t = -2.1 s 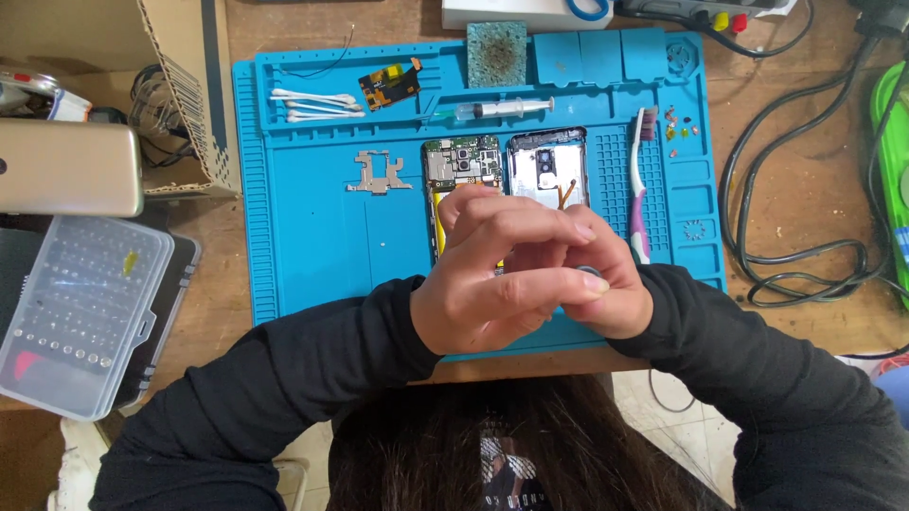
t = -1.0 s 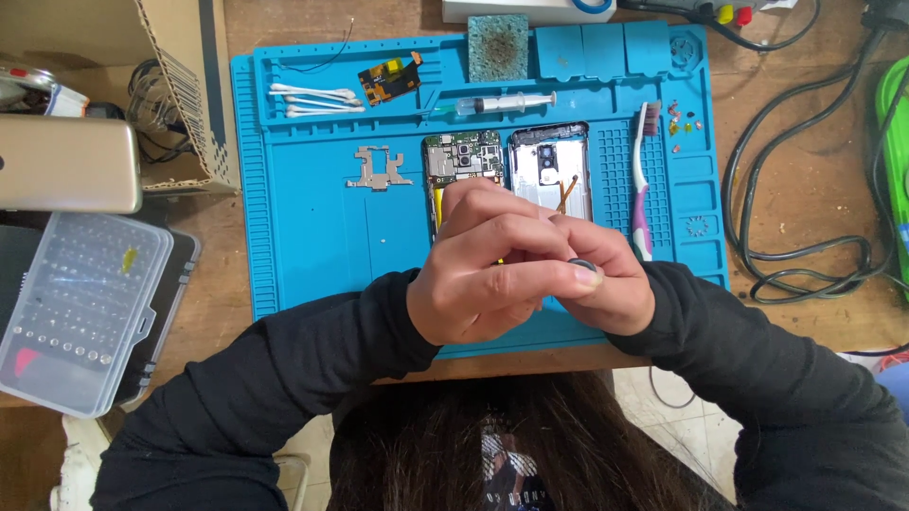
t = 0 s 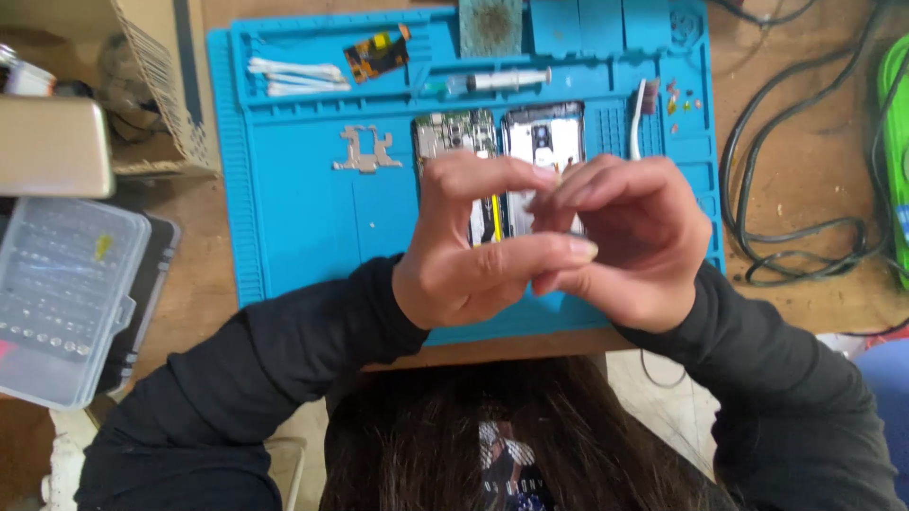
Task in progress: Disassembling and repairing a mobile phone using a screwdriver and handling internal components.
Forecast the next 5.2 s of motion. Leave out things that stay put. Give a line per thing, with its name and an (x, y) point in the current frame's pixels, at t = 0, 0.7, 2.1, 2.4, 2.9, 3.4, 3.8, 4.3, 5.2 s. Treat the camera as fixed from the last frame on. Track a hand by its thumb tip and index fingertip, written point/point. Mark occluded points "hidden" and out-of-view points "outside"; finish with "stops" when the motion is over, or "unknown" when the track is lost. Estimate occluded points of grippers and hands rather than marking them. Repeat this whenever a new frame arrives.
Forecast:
red and black screwdriver: hidden hidden (650, 192) (642, 201) (632, 205) (629, 208) (613, 218) (592, 224) (593, 247)
left hand: (557, 259)/(587, 242) (548, 232)/(596, 224) (500, 261)/(469, 261) (495, 245)/(484, 253) (495, 251)/(503, 253) (492, 240)/(489, 250) (476, 232)/(458, 253) (487, 254)/(476, 256) (485, 255)/(474, 254)
right hand: (541, 278)/(590, 206) (585, 269)/(642, 167) (631, 216)/(639, 168) (616, 217)/(626, 174) (597, 224)/(614, 183) (596, 227)/(611, 183) (587, 240)/(599, 198) (568, 247)/(580, 207) (564, 268)/(580, 233)

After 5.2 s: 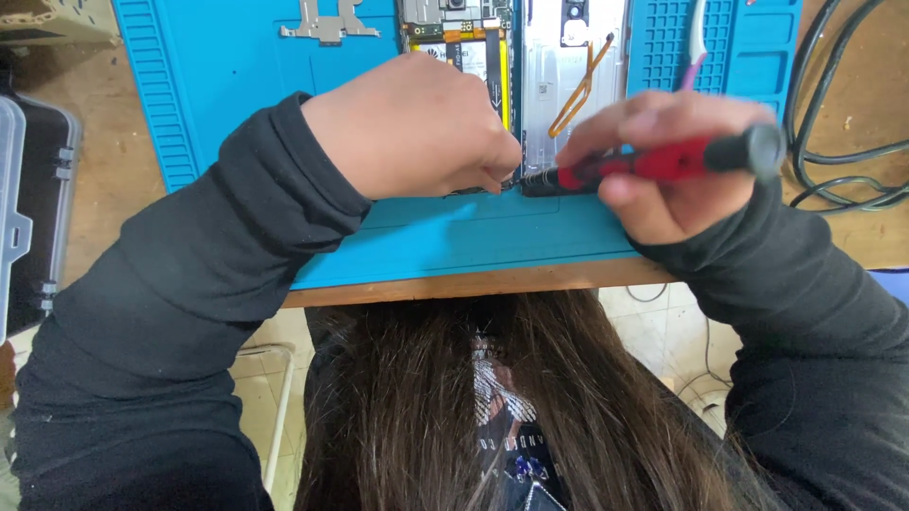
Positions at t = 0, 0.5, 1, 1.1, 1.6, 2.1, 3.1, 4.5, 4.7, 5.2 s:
red and black screwdriver: (653, 163) (630, 285) (691, 72) (681, 78) (681, 78) (717, 77) (630, 411) (814, 100) (807, 64) (811, 35)
left hand: (489, 167)/(476, 165) (493, 162)/(476, 167) (496, 169)/(476, 164) (495, 168)/(477, 164) (494, 167)/(479, 163) (515, 182)/(527, 166) (761, 118)/(752, 113) (493, 39)/outside (522, 78)/(493, 21) (533, 285)/(569, 197)
right hand: (606, 191)/(639, 142) (599, 320)/(661, 291) (694, 53)/(702, 29) (666, 66)/(680, 45) (673, 61)/(680, 44) (730, 50)/(729, 22) (636, 403)/(596, 388) (834, 89)/outside (850, 37)/outside outside

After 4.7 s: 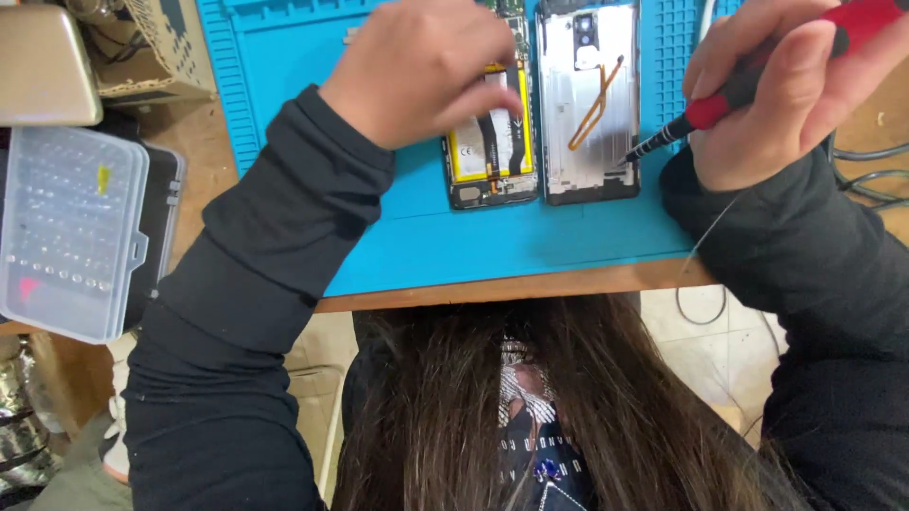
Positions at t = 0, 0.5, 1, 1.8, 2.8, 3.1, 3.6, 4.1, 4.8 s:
red and black screwdriver: (760, 78) (735, 64) (714, 74) (668, 57) outside outside outside outside outside
left hand: (525, 110)/(495, 66) (546, 294)/(573, 211) (588, 198)/(541, 185) (528, 58)/(546, 40) outside outside outside outside (459, 18)/(447, 18)
right hand: (793, 53)/outside outside (803, 21)/outside (812, 77)/(739, 22) (619, 36)/outside (606, 47)/outside (599, 54)/outside (584, 72)/(571, 58) (593, 80)/(577, 66)

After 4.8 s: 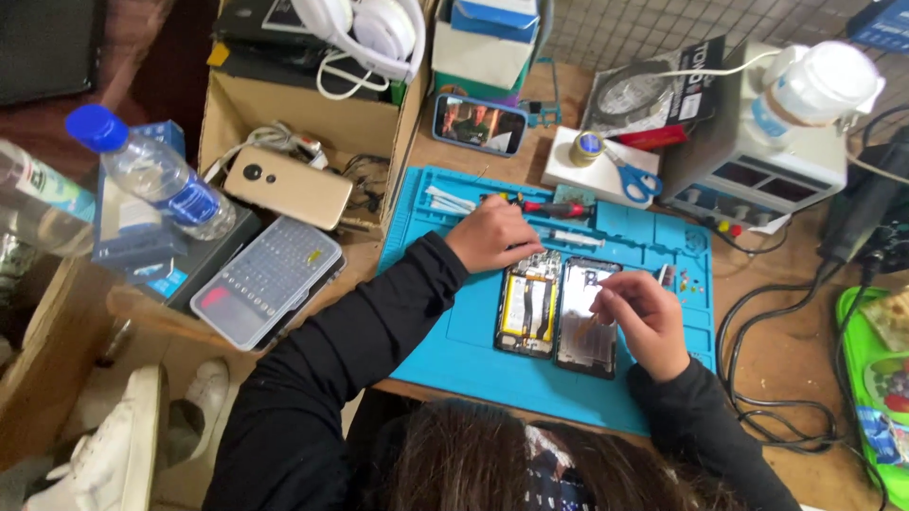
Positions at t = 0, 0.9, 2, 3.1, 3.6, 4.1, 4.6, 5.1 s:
blue and white product box: (494, 14) hidden outside outside (394, 50) (335, 104) (347, 125) (348, 120)
left hand: (540, 248)/(534, 246) (581, 328)/(603, 305) (487, 174)/(488, 165) (485, 166)/(499, 158) (511, 187)/(514, 178) (512, 202)/(513, 203) stops
right hand: (605, 293)/(598, 284) (554, 313)/(536, 301) (499, 30)/outside outside outside (348, 47)/(357, 50) (361, 73)/(369, 69) (413, 58)/(428, 57)

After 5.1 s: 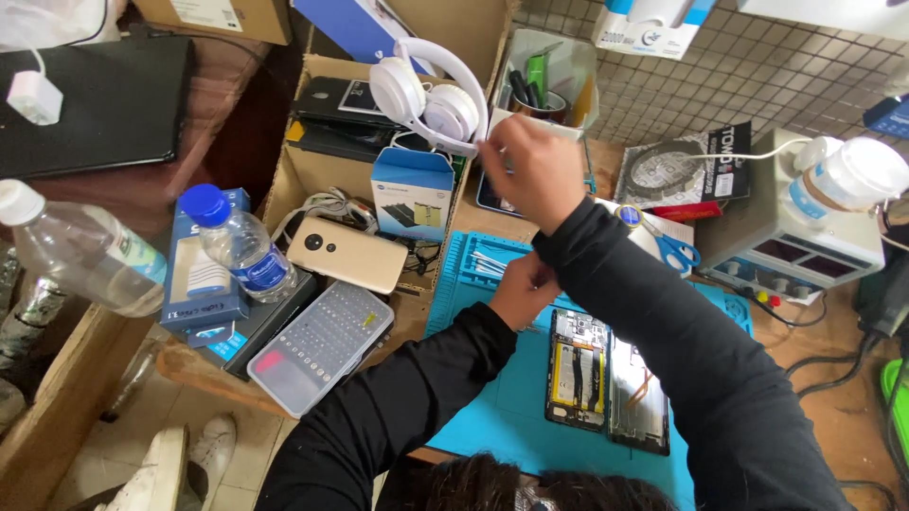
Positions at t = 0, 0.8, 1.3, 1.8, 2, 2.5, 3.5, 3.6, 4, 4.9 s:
blue-cased smartphone playing video: (497, 196) (497, 196) (525, 195) (523, 197) (525, 198) (515, 217) (530, 213) stops
green and white supply carton: (545, 99) (545, 99) (545, 99) (545, 99) (545, 99) (545, 99) (549, 125) (549, 129) (555, 137) (564, 146)
left hand: (566, 273)/(567, 272) (530, 239)/(534, 239) (532, 241)/(534, 241) (533, 240)/(536, 240) (539, 246)/(543, 245) (543, 249)/(548, 248) (545, 245)/(547, 247) (541, 243)/(544, 242) (541, 235)/(551, 213) (527, 232)/(538, 237)
right hand: (484, 146)/(499, 146) (565, 151)/(572, 130) (573, 185)/(566, 180) (569, 198)/(564, 190) (572, 194)/(566, 190) (556, 206)/(550, 202) (554, 144)/(564, 131) (555, 151)/(565, 148) (552, 196)/(563, 197) (610, 207)/(599, 216)

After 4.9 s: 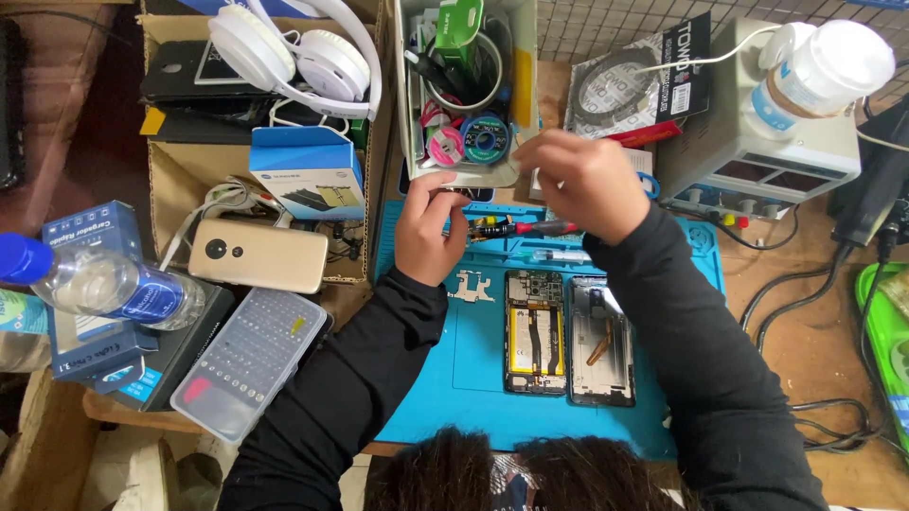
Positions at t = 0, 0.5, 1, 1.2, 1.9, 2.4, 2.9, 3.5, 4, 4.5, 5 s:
blue-cased smartphone playing video: (429, 195) (429, 195) (429, 195) (429, 195) (429, 195) (429, 195) (429, 195) (429, 195) (438, 185) (437, 182) (437, 167)
green and white supply carton: (466, 97) (466, 103) (463, 107) (464, 103) (468, 105) (462, 88) (439, 97) stops
blue solder wire spool: (484, 138) (484, 138) (486, 142) (476, 149) (413, 141) (413, 141) hidden hidden hidden hidden hidden
left hand: (451, 202)/(465, 206) (453, 200)/(465, 204) (450, 207)/(463, 218) (447, 210)/(461, 221) (449, 210)/(462, 221) (471, 222)/(477, 233) (505, 256)/(507, 263) (512, 273)/(506, 275) (512, 267)/(516, 275) stops
right hand: (538, 161)/(526, 174) (552, 137)/(534, 142) (471, 189)/(498, 171) (473, 206)/(508, 192) (478, 248)/(463, 190) (500, 123)/(496, 126) (484, 71)/(477, 79) (388, 154)/(403, 144) (468, 208)/(467, 149) (492, 175)/(483, 152) (494, 152)/(482, 140)

